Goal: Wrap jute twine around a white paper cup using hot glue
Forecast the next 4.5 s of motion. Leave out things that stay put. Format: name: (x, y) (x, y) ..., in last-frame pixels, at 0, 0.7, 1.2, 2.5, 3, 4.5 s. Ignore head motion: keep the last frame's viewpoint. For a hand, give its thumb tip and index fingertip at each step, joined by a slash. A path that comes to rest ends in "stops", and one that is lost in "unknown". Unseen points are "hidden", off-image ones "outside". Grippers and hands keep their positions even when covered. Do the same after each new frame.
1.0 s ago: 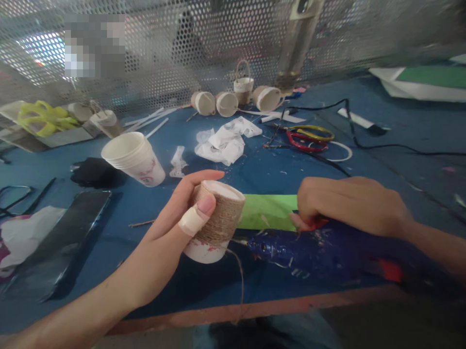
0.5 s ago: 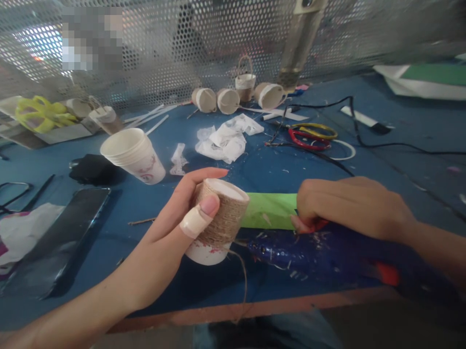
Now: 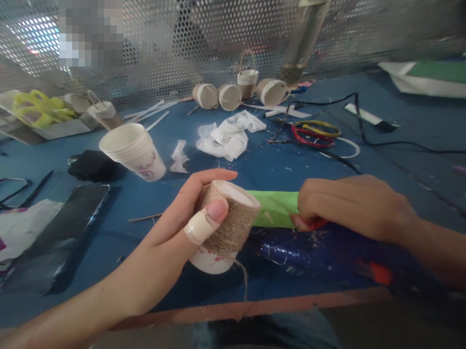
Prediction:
blue hot glue gun: (342, 256) (343, 255) (342, 252) (336, 247) (331, 242) (326, 238)
left hand: (219, 195)/(236, 180) (232, 204)/(247, 187) (227, 198)/(242, 184) (217, 190)/(231, 178) (221, 189)/(235, 177) (223, 197)/(238, 183)
right hand: (312, 213)/(309, 227) (307, 209)/(315, 227) (308, 205)/(317, 228) (317, 206)/(309, 223) (313, 203)/(308, 220) (293, 223)/(301, 219)

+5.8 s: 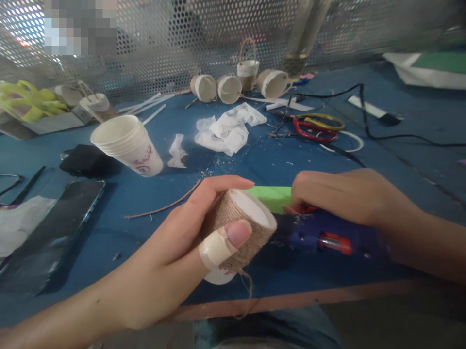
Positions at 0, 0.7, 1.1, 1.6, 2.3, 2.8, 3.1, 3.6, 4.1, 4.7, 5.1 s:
twine-wrapped paper cup: (237, 235) (228, 228) (223, 221) (222, 221) (222, 222) (233, 229) (235, 233) (235, 232) (237, 235) (239, 236) (241, 236)
left hand: (249, 214)/(258, 193) (233, 188)/(238, 180) (222, 181)/(228, 173) (224, 178)/(232, 173) (226, 176)/(229, 173) (244, 204)/(248, 185) (241, 207)/(253, 189) (247, 207)/(253, 189) (250, 215)/(259, 194) (269, 224)/(266, 202) (256, 229)/(266, 202)
right hand: (299, 218)/(300, 213) (297, 217)/(305, 214) (298, 215)/(304, 215) (298, 216)/(301, 214) (303, 214)/(303, 216) (299, 214)/(299, 217) (303, 212)/(302, 218) (302, 213)/(301, 218) (300, 214)/(300, 219) (304, 209)/(295, 218) (303, 208)/(294, 218)

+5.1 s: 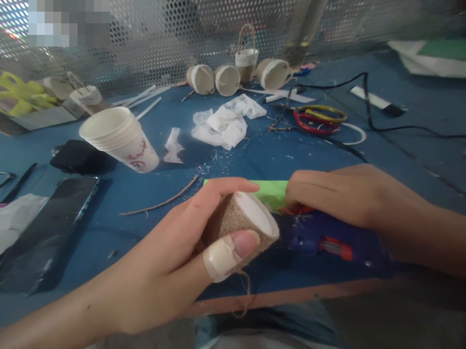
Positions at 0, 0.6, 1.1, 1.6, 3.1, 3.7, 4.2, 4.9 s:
twine-wrapped paper cup: (238, 233) (217, 209) (211, 206) (204, 199) (203, 198) (200, 202) (203, 206) (202, 205)
blue hot glue gun: (325, 238) (323, 236) (316, 218) hidden (359, 242) hidden hidden (362, 247)
left hand: (254, 226)/(265, 197) (229, 182)/(228, 166) (208, 167)/(215, 162) (189, 156)/(201, 152) (191, 147)/(206, 152) (189, 150)/(209, 155) (195, 156)/(205, 157) (204, 153)/(205, 154)
right hand: (303, 203)/(294, 213) (304, 203)/(294, 211) (302, 199)/(299, 204) unknown

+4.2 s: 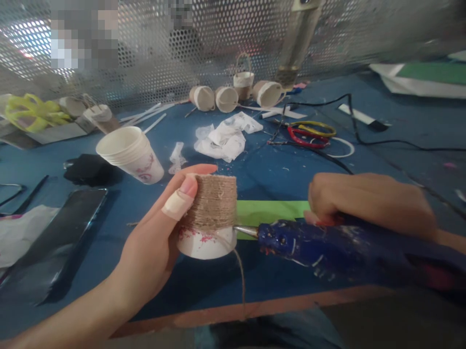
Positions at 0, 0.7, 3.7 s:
twine-wrapped paper cup: (208, 216) (207, 215) (214, 224)
blue hot glue gun: hidden (353, 254) (343, 262)
left hand: (202, 172)/(209, 171) (211, 172)/(209, 169) (213, 187)/(220, 182)

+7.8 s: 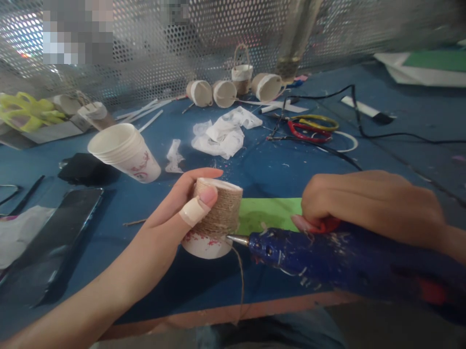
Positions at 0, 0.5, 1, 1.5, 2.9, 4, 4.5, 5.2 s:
twine-wrapped paper cup: (213, 218) (214, 220) (216, 222) (217, 222) (224, 227) (227, 228) (228, 228) (218, 223)
blue hot glue gun: (349, 260) (350, 261) (348, 265) (348, 265) (348, 274) (345, 276) (344, 277) (339, 273)
left hand: (221, 174)/(219, 177) (224, 175)/(219, 176) (230, 189)/(225, 183) (230, 187)/(225, 183) (246, 198)/(234, 187) (242, 211)/(241, 189) (240, 218)/(240, 191) (232, 193)/(227, 182)
right hand: (323, 205)/(317, 228) (329, 215)/(321, 232) (296, 214)/(321, 235) (297, 213)/(319, 234) (295, 219)/(323, 239) (291, 225)/(320, 240) (295, 225)/(315, 239) (297, 222)/(315, 236)

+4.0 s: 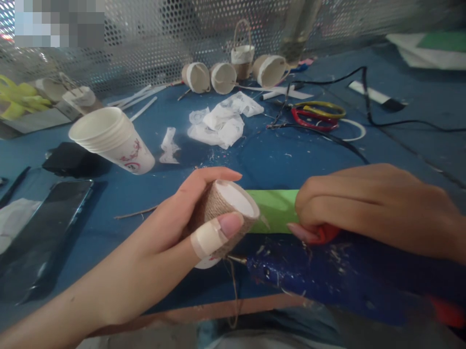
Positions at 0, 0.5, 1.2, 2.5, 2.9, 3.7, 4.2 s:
twine-wrapped paper cup: (224, 222) (225, 223) (214, 217) (211, 215) (214, 217) (218, 220) (220, 221)
left hand: (241, 204)/(239, 180) (239, 211)/(239, 182) (230, 183)/(225, 173) (233, 175)/(225, 172) (237, 183)/(228, 174) (246, 193)/(235, 178) (244, 199)/(239, 181)
right hand: (295, 219)/(324, 234) (300, 219)/(319, 233) (302, 216)/(320, 230) (300, 214)/(321, 231) (303, 216)/(319, 230) (301, 214)/(315, 233) (300, 221)/(309, 231)

